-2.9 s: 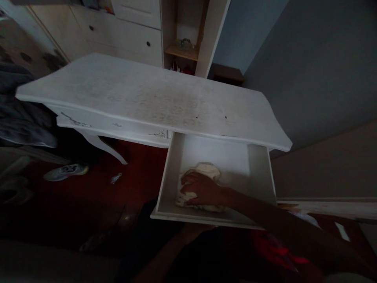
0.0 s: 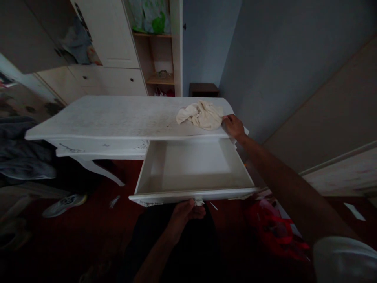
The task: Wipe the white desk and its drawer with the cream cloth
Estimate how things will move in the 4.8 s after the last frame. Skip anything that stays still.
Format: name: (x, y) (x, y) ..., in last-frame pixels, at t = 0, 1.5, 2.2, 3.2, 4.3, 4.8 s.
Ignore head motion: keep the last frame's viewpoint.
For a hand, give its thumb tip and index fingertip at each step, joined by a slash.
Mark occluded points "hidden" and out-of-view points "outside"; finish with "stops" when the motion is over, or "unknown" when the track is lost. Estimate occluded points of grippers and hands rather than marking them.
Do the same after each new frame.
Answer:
cream cloth: (200, 116) (200, 116) hidden (160, 153) (206, 157) (192, 152)
white desk drawer: (192, 170) (191, 147) stops
left hand: (193, 200)/(202, 205) (187, 144)/(191, 147) (151, 124)/(155, 129) (135, 118)/(140, 118) stops

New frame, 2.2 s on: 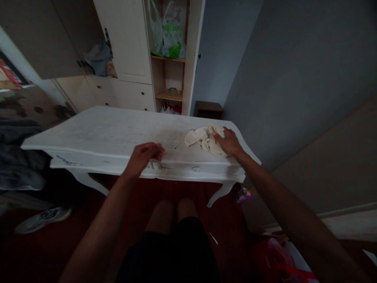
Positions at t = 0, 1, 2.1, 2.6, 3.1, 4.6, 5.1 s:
cream cloth: hidden (163, 175) (213, 185) (198, 178) (222, 186) (190, 142) (199, 143)
left hand: (161, 148)/(163, 153) (144, 137)/(148, 137) (144, 136)/(146, 136) (143, 136)/(146, 136) (143, 135)/(146, 136) (146, 137)/(149, 137) (200, 136)/(196, 120)

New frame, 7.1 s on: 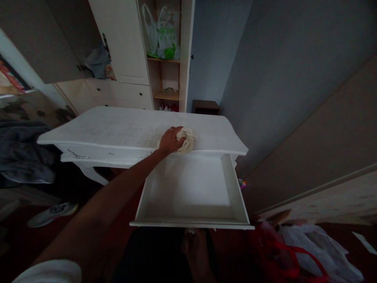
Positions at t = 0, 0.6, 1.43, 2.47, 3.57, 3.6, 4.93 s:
cream cloth: (183, 140) (168, 167) (168, 182) (195, 178) (199, 200) (199, 199) (202, 179)
left hand: (183, 138)/(182, 128) (176, 173)/(172, 159) (176, 171)/(168, 163) (210, 170)/(207, 161) (223, 215)/(223, 216) (223, 215)/(223, 216) (196, 156)/(195, 153)

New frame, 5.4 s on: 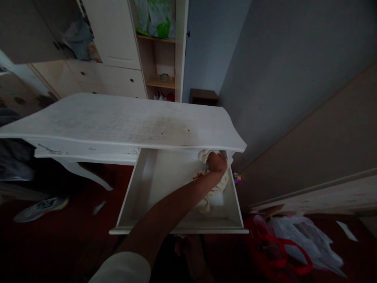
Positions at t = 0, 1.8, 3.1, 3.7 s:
cream cloth: (212, 178) hidden (154, 199) (161, 227)

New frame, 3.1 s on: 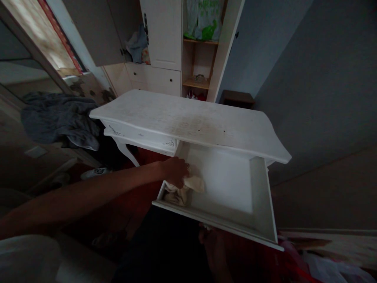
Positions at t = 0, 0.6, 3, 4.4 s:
cream cloth: (184, 187) (193, 211) (184, 200) (192, 190)
left hand: (184, 180)/(186, 174) (185, 216)/(192, 211) (174, 197)/(187, 197) (195, 197)/(193, 179)

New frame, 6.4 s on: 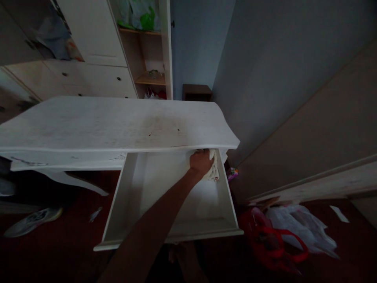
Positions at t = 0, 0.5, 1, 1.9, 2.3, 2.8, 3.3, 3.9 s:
cream cloth: (210, 166) (202, 191) (208, 204) (217, 201) (199, 210) (139, 219) (146, 171) (123, 102)
left hand: (213, 158)/(207, 154) (224, 206)/(215, 192) (217, 217)/(220, 212) (225, 204)/(230, 198) (213, 228)/(215, 225) (134, 229)/(147, 209) (143, 178)/(146, 165) (118, 104)/(113, 91)
right hand: (179, 229)/(174, 224) (179, 242)/(174, 242) (181, 235)/(173, 236) (181, 235)/(173, 237) (179, 233)/(173, 241) (181, 235)/(175, 237) (179, 236)/(177, 236) (182, 233)/(177, 235)

